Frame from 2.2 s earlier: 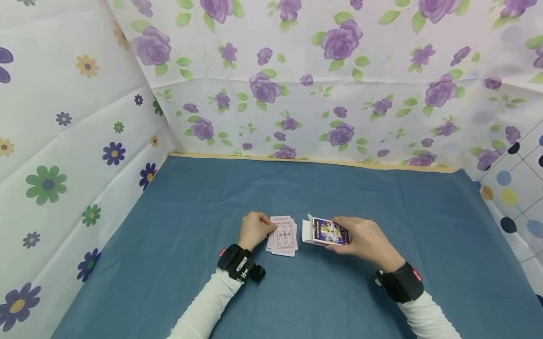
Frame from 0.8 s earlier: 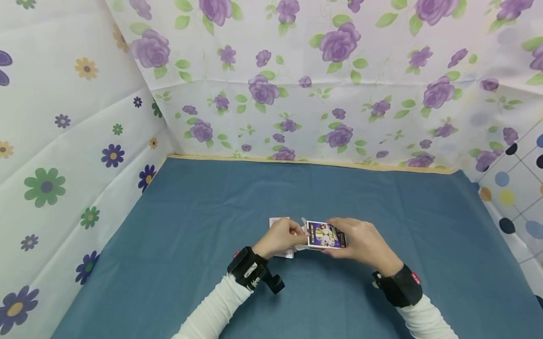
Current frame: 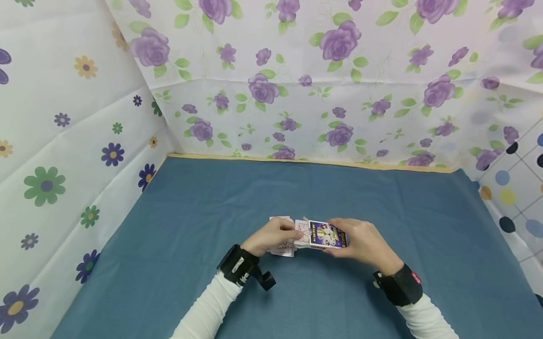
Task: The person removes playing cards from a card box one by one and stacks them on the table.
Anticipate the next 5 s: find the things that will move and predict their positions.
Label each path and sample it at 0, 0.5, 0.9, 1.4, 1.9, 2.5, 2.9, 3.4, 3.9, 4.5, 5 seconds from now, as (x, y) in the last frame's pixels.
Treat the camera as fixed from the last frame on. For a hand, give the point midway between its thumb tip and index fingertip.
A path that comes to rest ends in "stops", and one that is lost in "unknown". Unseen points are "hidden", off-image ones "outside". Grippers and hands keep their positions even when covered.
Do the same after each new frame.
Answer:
pink-backed playing card: (302, 232) (297, 227) (296, 222) (292, 218) (280, 225) (277, 235) (280, 239) (280, 239) hidden hidden hidden
left hand: (299, 235) (286, 228) (284, 220) (276, 210) (270, 209) (271, 219) (271, 218) (295, 223) (305, 231) (305, 232) (305, 237)

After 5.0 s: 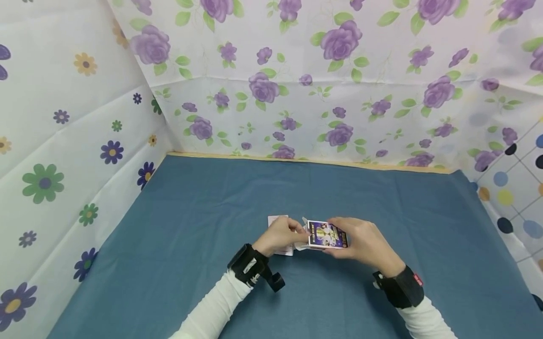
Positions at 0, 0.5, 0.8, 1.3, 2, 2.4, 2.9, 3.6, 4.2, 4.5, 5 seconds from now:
pink-backed playing card: hidden (305, 230) (304, 230) (297, 222) (295, 218) (286, 219) (277, 231) (280, 234) hidden hidden hidden
left hand: (305, 236) (304, 235) (298, 230) (285, 214) (284, 209) (275, 207) (271, 217) (270, 216) (303, 228) (305, 234) (304, 240)

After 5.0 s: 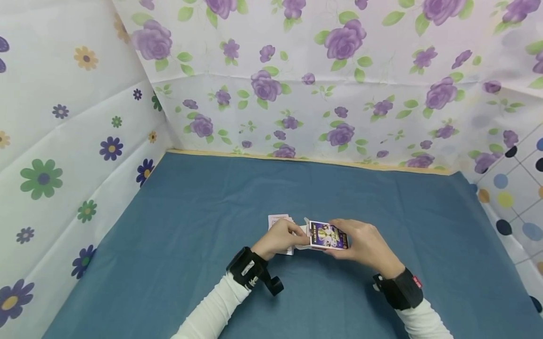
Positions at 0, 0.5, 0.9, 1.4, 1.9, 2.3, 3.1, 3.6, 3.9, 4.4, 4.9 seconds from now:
pink-backed playing card: hidden (307, 230) (301, 227) (299, 223) (295, 222) (291, 219) (275, 232) (278, 233) (278, 233) hidden hidden
left hand: (305, 240) (301, 236) (289, 231) (284, 222) (277, 214) (271, 210) (267, 213) (266, 216) (278, 211) (304, 233) (306, 239)

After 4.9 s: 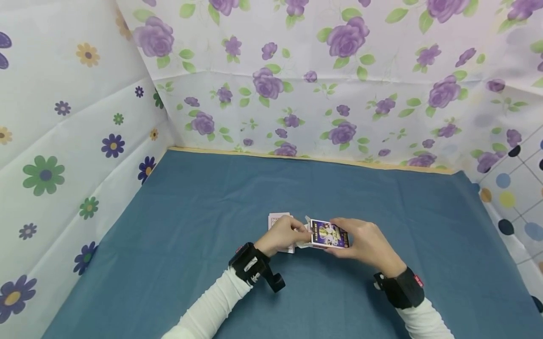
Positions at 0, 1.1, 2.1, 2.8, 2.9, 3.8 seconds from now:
pink-backed playing card: hidden (301, 224) (282, 219) (281, 233) stops
left hand: (307, 237) (290, 222) (272, 207) (270, 217) (269, 216) (308, 231)

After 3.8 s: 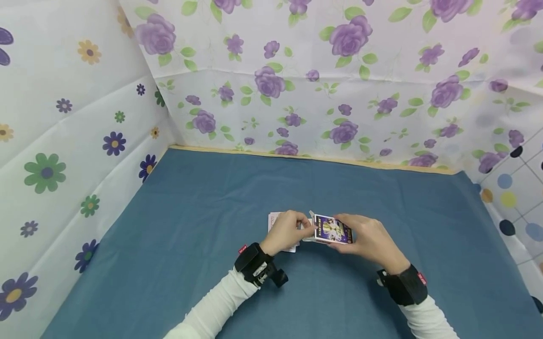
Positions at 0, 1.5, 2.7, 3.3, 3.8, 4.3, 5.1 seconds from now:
pink-backed playing card: hidden (298, 215) (281, 226) (284, 229) hidden hidden hidden
pink-backed playing card: hidden hidden hidden hidden hidden (309, 223) (297, 219)
left hand: (309, 230) (284, 209) (271, 212) (284, 209) (308, 227) (308, 229) (285, 217)

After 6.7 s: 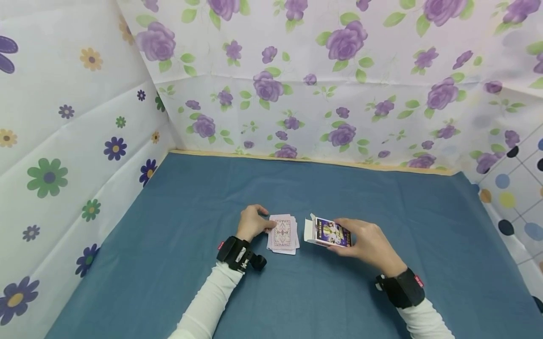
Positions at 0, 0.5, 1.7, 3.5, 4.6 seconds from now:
pink-backed playing card: hidden hidden (303, 222) (280, 232) hidden
left hand: (269, 217) (307, 225) (289, 225) (270, 215) (302, 238)

